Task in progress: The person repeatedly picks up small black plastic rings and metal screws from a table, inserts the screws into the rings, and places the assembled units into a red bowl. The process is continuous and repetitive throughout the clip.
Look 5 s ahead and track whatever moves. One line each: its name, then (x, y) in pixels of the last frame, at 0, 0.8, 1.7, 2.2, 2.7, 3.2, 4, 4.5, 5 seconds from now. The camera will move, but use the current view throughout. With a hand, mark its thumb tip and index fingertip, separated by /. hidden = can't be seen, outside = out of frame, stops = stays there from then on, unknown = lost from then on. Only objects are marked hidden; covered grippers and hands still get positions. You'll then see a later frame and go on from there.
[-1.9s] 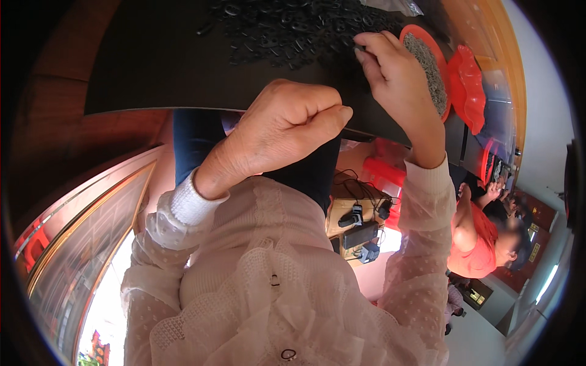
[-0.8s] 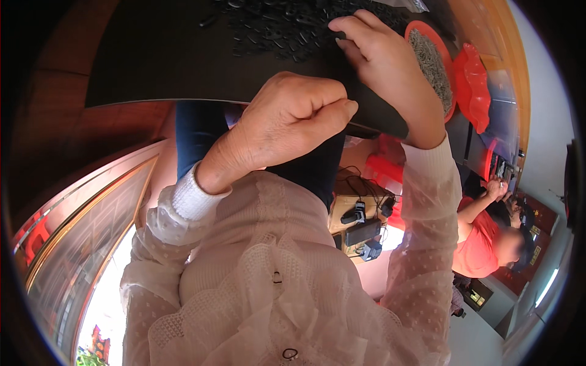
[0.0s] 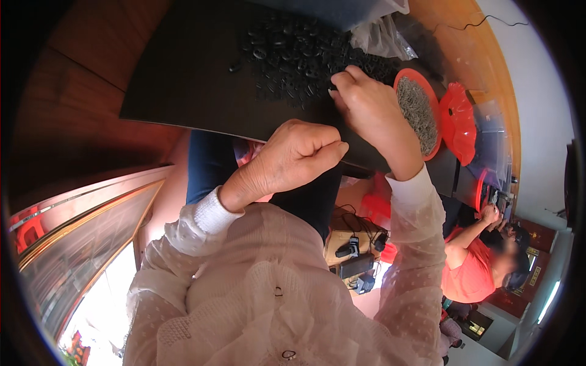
black plastic ring insert: (332, 88) hidden (334, 128) stops
left hand: (340, 146)/(315, 155) (329, 106)/(329, 126) (326, 132)/(327, 141) (325, 131)/(328, 141) (330, 121)/(332, 133) stops
right hand: (344, 95)/(347, 90) (342, 117)/(340, 115) (345, 132)/(347, 130) (414, 112)/(417, 113) (427, 115)/(426, 112) (428, 110)/(428, 117) (409, 107)/(410, 104) (416, 110)/(416, 108) (418, 110)/(416, 106)

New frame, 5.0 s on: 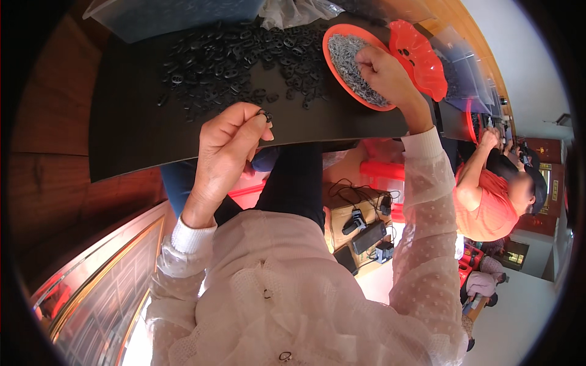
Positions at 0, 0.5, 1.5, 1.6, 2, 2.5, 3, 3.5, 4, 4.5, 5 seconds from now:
right hand: (363, 63)/(360, 59) (358, 58)/(361, 56) (359, 57)/(362, 58) (360, 55)/(363, 59) (358, 60)/(364, 63) (358, 62)/(363, 62) (365, 56)/(367, 58) (273, 89)/(285, 93) (261, 93)/(275, 95) (267, 101)/(272, 99) (273, 117)/(276, 115)

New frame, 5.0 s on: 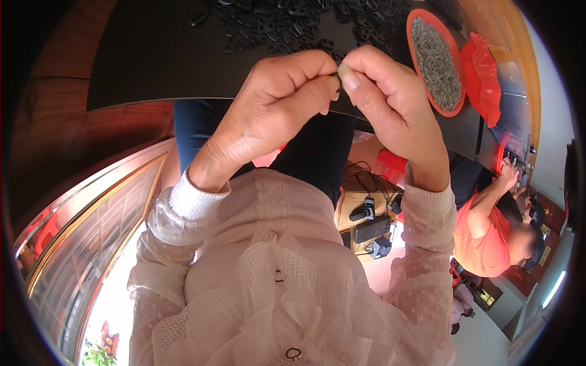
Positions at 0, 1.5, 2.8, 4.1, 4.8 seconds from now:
small metal spring: hidden (353, 74) (347, 63) (346, 65) (346, 76)
black oval plastic shell: hidden hidden hidden (346, 9) (360, 70)
left hand: (330, 82)/(333, 95) (333, 80)/(336, 89) (324, 70)/(333, 80) (328, 73)/(330, 85) (323, 77)/(329, 92)
right hand: (346, 78)/(350, 78) (358, 27)/(361, 23) (363, 54)/(354, 58) (357, 15)/(358, 10) (365, 63)/(361, 80)

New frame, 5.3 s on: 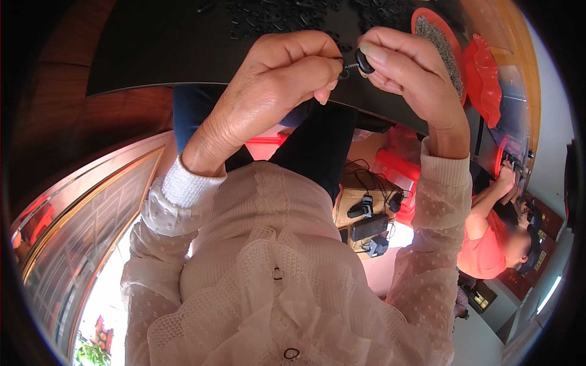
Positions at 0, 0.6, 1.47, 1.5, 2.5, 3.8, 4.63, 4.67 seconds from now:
black plastic ring insert: (342, 70) (347, 66) (348, 57) (348, 57) hidden hidden hidden hidden
black oval plastic shell: (364, 61) (362, 59) (357, 50) (357, 49) (349, 72) (338, 79) (496, 71) (492, 74)
left hand: (333, 64)/(336, 82) (338, 63)/(339, 79) (334, 48)/(341, 62) (332, 48)/(341, 61) (335, 59)/(326, 82) (305, 95)/(333, 73) (345, 67)/(313, 101) (347, 69)/(314, 102)
right hand: (366, 50)/(364, 70) (363, 46)/(368, 71) (337, 61)/(360, 43) (333, 67)/(358, 40) (325, 96)/(355, 65) (321, 97)/(352, 83) (499, 73)/(500, 73) (500, 74)/(503, 75)

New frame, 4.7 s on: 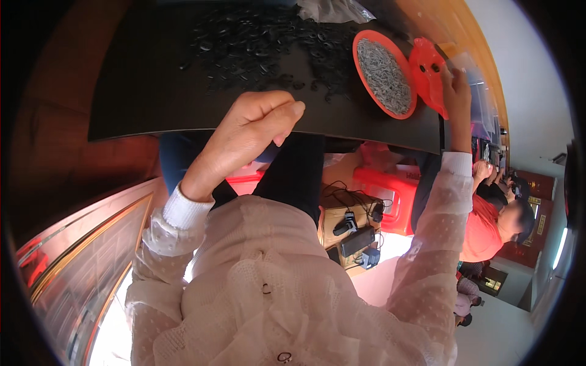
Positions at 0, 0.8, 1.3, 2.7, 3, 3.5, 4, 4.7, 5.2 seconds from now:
black plastic ring insert: hidden hidden hidden (290, 88) (290, 95) (289, 107) (296, 110) (295, 103) (297, 102)
left hand: (297, 104)/(276, 135) (300, 122)/(277, 138) (304, 126)/(275, 136) (297, 93)/(294, 113) (286, 98)/(290, 115) (289, 116)/(289, 121) (290, 114)/(287, 127) (291, 110)/(290, 119) (291, 108)/(290, 119)
right hand: (442, 66)/(447, 65) (308, 41)/(311, 33) (312, 76)/(316, 72) (302, 106)/(303, 89) (302, 99)/(306, 91) (295, 105)/(308, 106) (378, 73)/(382, 70) (388, 64)/(389, 68) (374, 67)/(378, 66)

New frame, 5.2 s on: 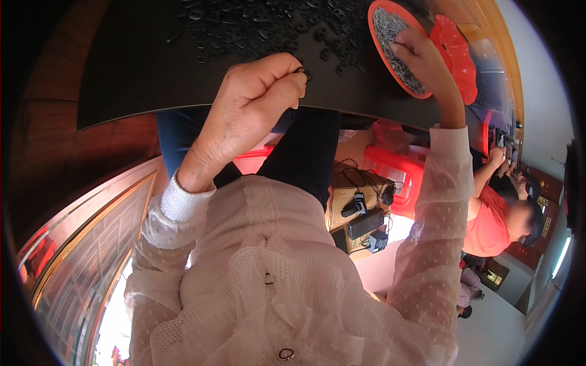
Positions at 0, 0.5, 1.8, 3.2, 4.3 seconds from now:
left hand: (296, 79)/(296, 92) (299, 79)/(293, 91) (298, 82)/(290, 94) (295, 84)/(293, 94) (288, 87)/(289, 103)
right hand: (393, 41)/(398, 40) (405, 40)/(403, 45) (408, 51)/(416, 56) (403, 49)/(409, 52) (295, 69)/(326, 88)

